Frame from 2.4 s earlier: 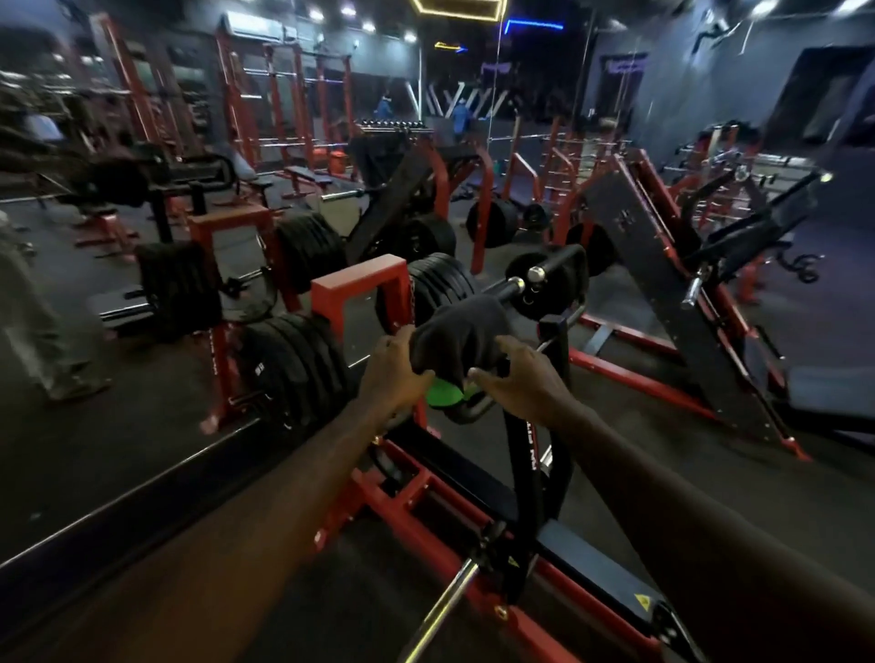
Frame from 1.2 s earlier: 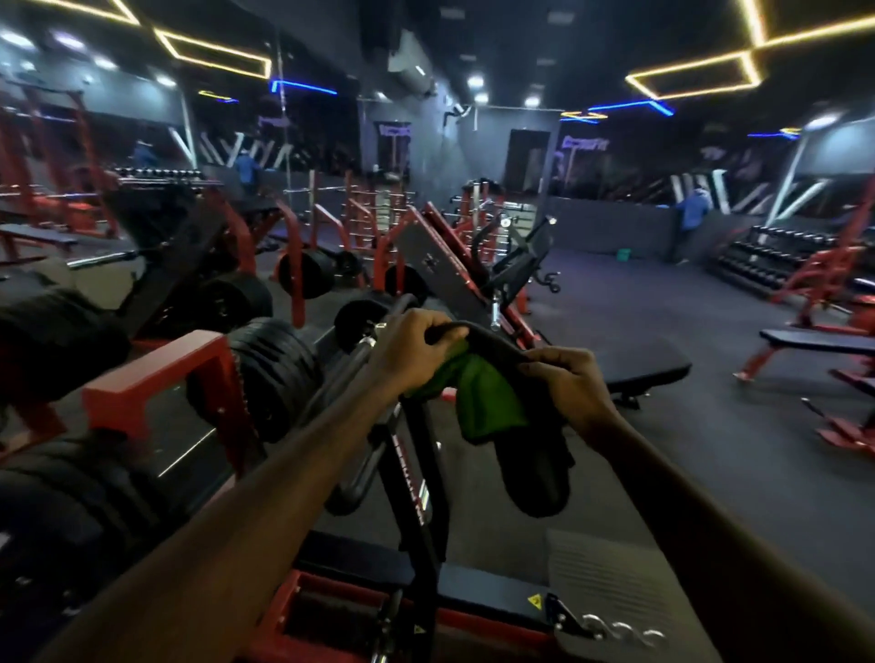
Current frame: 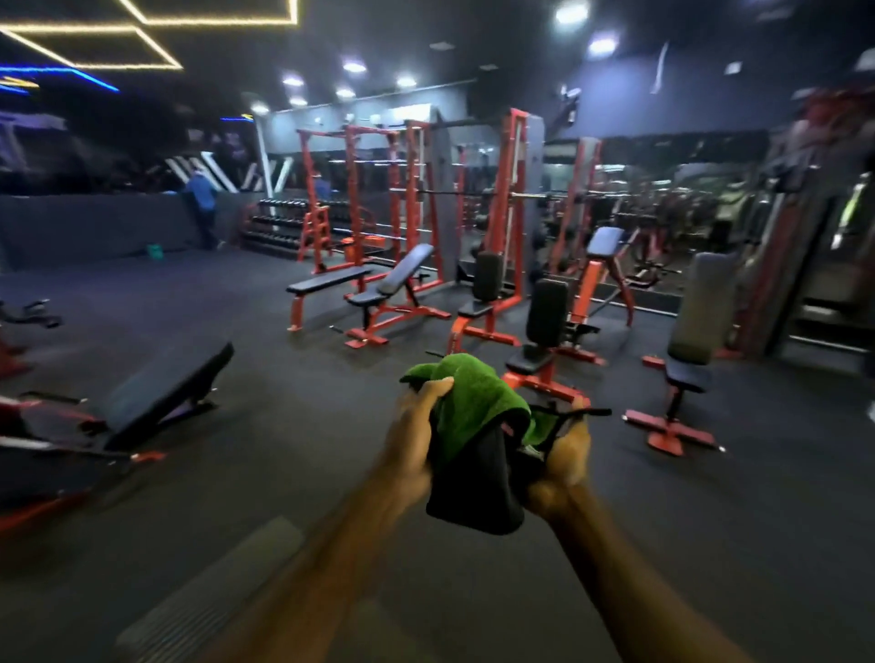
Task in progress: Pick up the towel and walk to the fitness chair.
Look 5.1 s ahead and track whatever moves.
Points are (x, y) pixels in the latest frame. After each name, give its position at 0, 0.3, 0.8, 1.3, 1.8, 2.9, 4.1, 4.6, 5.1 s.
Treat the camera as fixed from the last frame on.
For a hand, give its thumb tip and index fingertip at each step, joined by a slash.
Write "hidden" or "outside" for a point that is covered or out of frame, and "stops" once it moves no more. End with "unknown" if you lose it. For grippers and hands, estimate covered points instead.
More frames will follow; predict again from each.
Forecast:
green and black towel: (476, 435) (558, 392) (529, 331) (496, 297) (430, 269) (349, 244) (304, 232) (310, 234) (332, 238)
left hand: (457, 387)/(471, 386) (558, 385)/(546, 365) (514, 308)/(513, 307) (476, 285)/(465, 268) (411, 261)/(411, 253) (332, 236)/(330, 238) (301, 230)/(299, 228) (310, 230)/(310, 234) (332, 235)/(333, 237)
right hand: (574, 388)/(499, 391) (640, 345)/(573, 356) (546, 314)/(535, 314) (505, 272)/(494, 274) (440, 254)/(434, 254) (358, 242)/(361, 240) (304, 228)/(304, 230) (313, 227)/(312, 231) (335, 236)/(339, 236)

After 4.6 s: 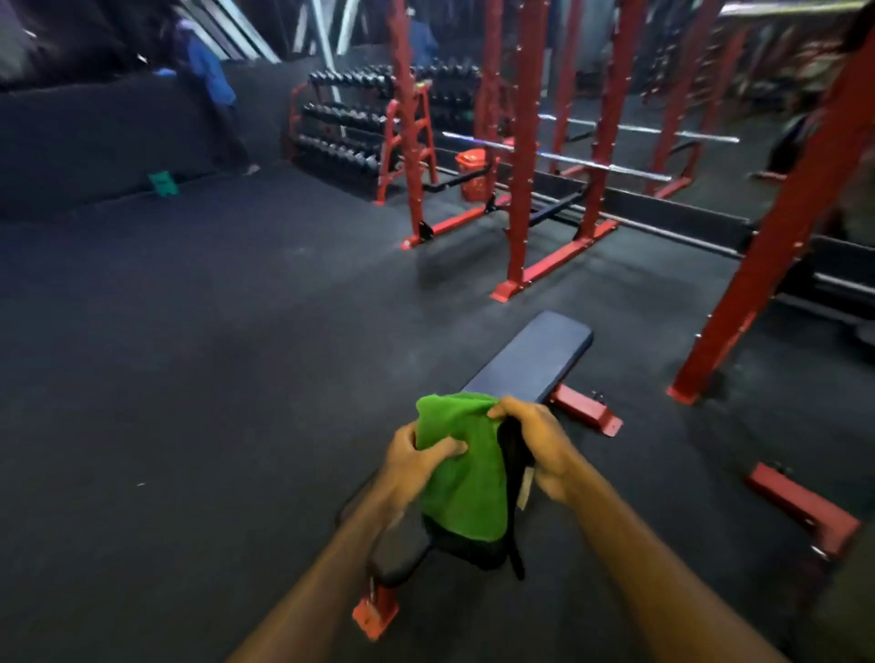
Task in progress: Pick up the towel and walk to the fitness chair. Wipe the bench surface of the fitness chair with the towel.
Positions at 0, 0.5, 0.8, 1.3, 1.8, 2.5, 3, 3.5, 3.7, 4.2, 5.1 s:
green and black towel: (469, 474) (546, 338) (573, 303) (570, 281) (565, 306) (576, 324) (569, 325) (559, 321) (556, 326) (550, 322) (543, 322)
left hand: (469, 447)/(455, 435) (546, 317)/(543, 324) (570, 292)/(570, 294) (571, 277)/(569, 279) (567, 303)/(562, 302) (542, 337)/(526, 332) stops
right hand: (486, 413)/(478, 419) (562, 326)/(580, 314) (578, 296)/(579, 287) (568, 276)/(571, 268) (570, 306)/(562, 299) (567, 323)/(572, 317) (558, 327)/(557, 316) (550, 320)/(549, 310) (550, 332)/(541, 321) (547, 323)/(539, 314) (535, 323)/(530, 316)

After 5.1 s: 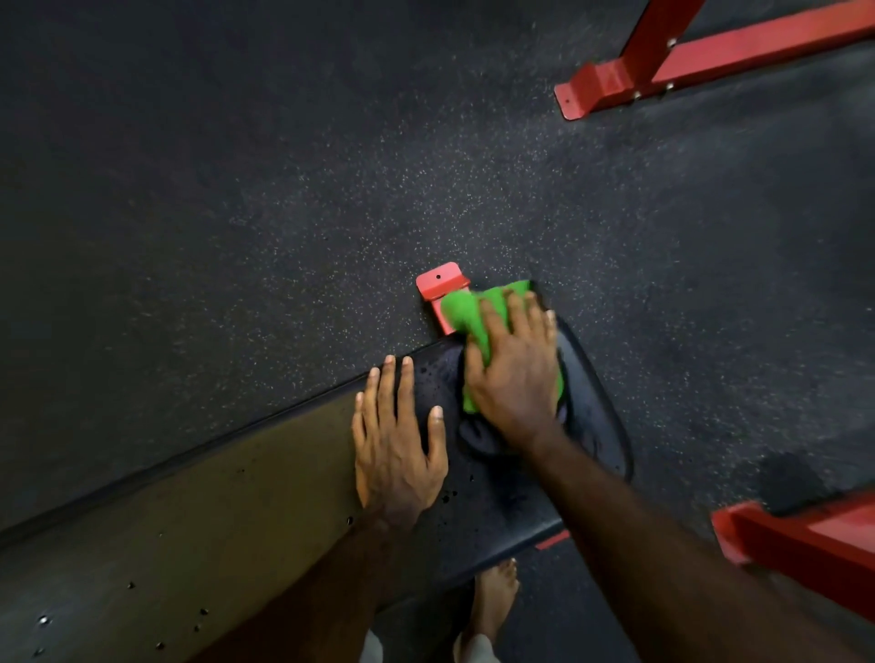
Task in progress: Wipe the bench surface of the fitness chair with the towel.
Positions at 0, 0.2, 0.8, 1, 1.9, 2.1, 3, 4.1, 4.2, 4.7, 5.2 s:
green and black towel: (503, 353) (506, 354) (517, 399) (578, 410) (595, 470) (537, 471) (496, 369) (383, 421) (409, 402) (410, 402) (403, 422)
left hand: (431, 409)/(399, 365) (431, 409)/(400, 364) (439, 406)/(400, 362) (440, 408)/(400, 363) (442, 407)/(402, 362) (440, 408)/(399, 363) (440, 408)/(394, 363) (316, 430)/(303, 398) (319, 429)/(303, 398) (322, 428)/(303, 397) (327, 433)/(301, 398)
right hand: (472, 347)/(483, 301) (499, 357)/(496, 307) (502, 416)/(505, 352) (563, 412)/(602, 370) (581, 466)/(633, 439) (508, 484)/(538, 427) (464, 380)/(484, 325) (371, 442)/(352, 380) (404, 415)/(385, 356) (384, 417)/(394, 357) (400, 441)/(380, 381)

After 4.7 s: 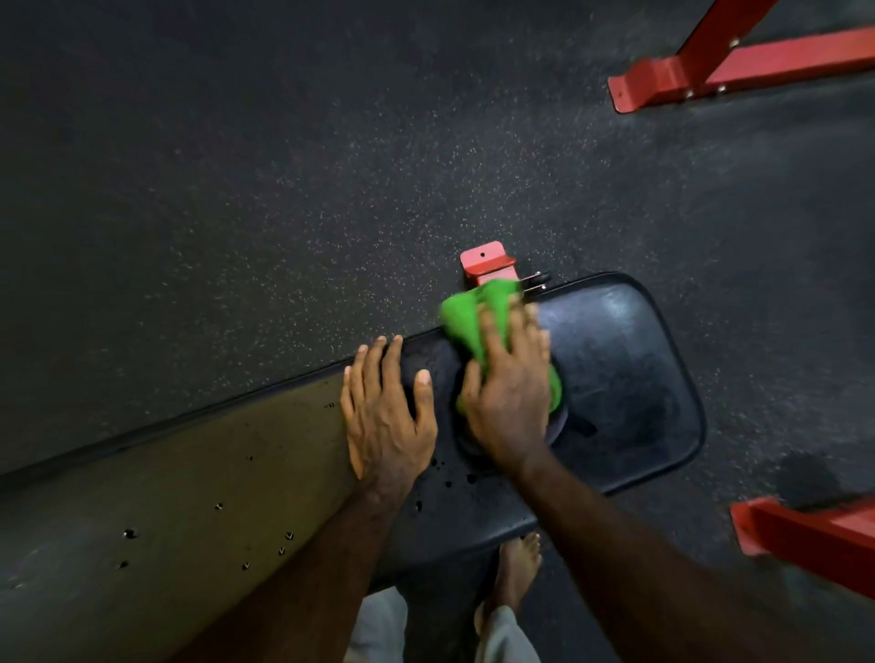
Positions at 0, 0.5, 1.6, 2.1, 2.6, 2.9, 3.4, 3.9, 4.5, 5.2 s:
green and black towel: (500, 353) (491, 372) (536, 476) (537, 469) (593, 469) (642, 461) (644, 372) (636, 375) (662, 367) (649, 325)
left hand: (416, 370)/(391, 342) (422, 374)/(390, 342) (434, 421)/(418, 372) (501, 453)/(494, 399) (492, 444)/(483, 394) (493, 445)/(483, 395) (492, 444)/(481, 395) (490, 439)/(480, 393) (500, 385)/(486, 338) (514, 362)/(495, 319)
right hand: (474, 365)/(485, 309) (487, 391)/(471, 331) (502, 492)/(560, 448) (514, 501)/(551, 442) (556, 475)/(612, 443) (612, 462)/(674, 446) (612, 382)/(644, 330) (594, 376)/(641, 335) (630, 367)/(674, 329) (611, 325)/(650, 288)

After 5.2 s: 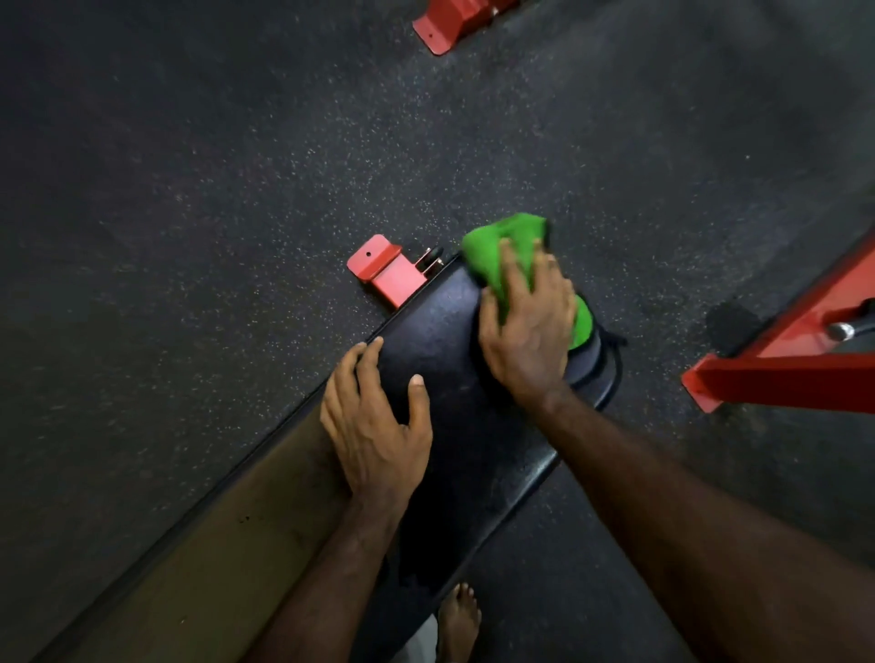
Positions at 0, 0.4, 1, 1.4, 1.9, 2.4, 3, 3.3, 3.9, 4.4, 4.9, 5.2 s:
green and black towel: (526, 283) (456, 306) (408, 366) (372, 411) (348, 459) (351, 456) (306, 466) (280, 470) (232, 522) (305, 524) (343, 593) (360, 626)
left hand: (413, 381)/(376, 346) (414, 375)/(380, 341) (360, 457)/(308, 422) (314, 527)/(258, 498) (302, 585)/(249, 554) (258, 583)/(198, 555) (226, 606)/(161, 576) (224, 602)/(159, 575) (219, 605)/(166, 574) (213, 609)/(157, 574) (260, 646)/(221, 593) outside/(256, 615)
right hand: (492, 298)/(513, 245) (444, 342)/(421, 286) (391, 406)/(370, 347) (374, 447)/(330, 402) (334, 499)/(303, 442) (347, 482)/(320, 429) (304, 493)/(274, 440) (276, 499)/(243, 446) (243, 563)/(188, 521) (289, 560)/(275, 496) (348, 639)/(321, 583) outside/(342, 622)

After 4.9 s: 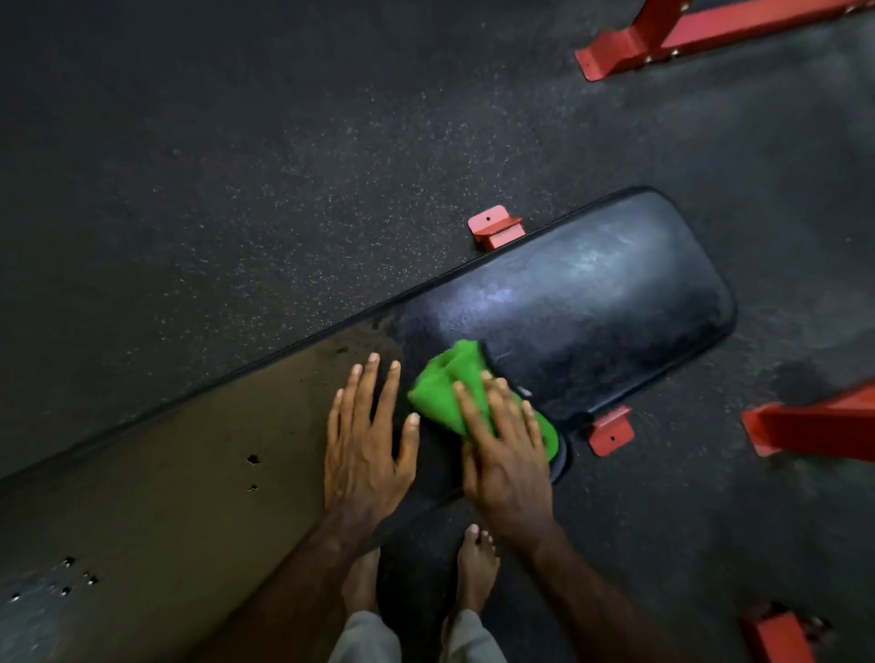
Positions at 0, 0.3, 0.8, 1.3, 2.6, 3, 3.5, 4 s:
green and black towel: (479, 405) (486, 434) (483, 445) (495, 430) (407, 371) (370, 346) (390, 330) (375, 334)
left hand: (407, 418)/(389, 369) (430, 448)/(409, 395) (420, 449)/(401, 398) (384, 434)/(367, 389) (313, 403)/(284, 363) stops
right hand: (469, 446)/(467, 387) (471, 478)/(477, 421) (462, 482)/(479, 428) (450, 442)/(492, 398) (365, 375)/(380, 320) (340, 369)/(330, 317) (339, 325)/(356, 295) (343, 347)/(343, 303)

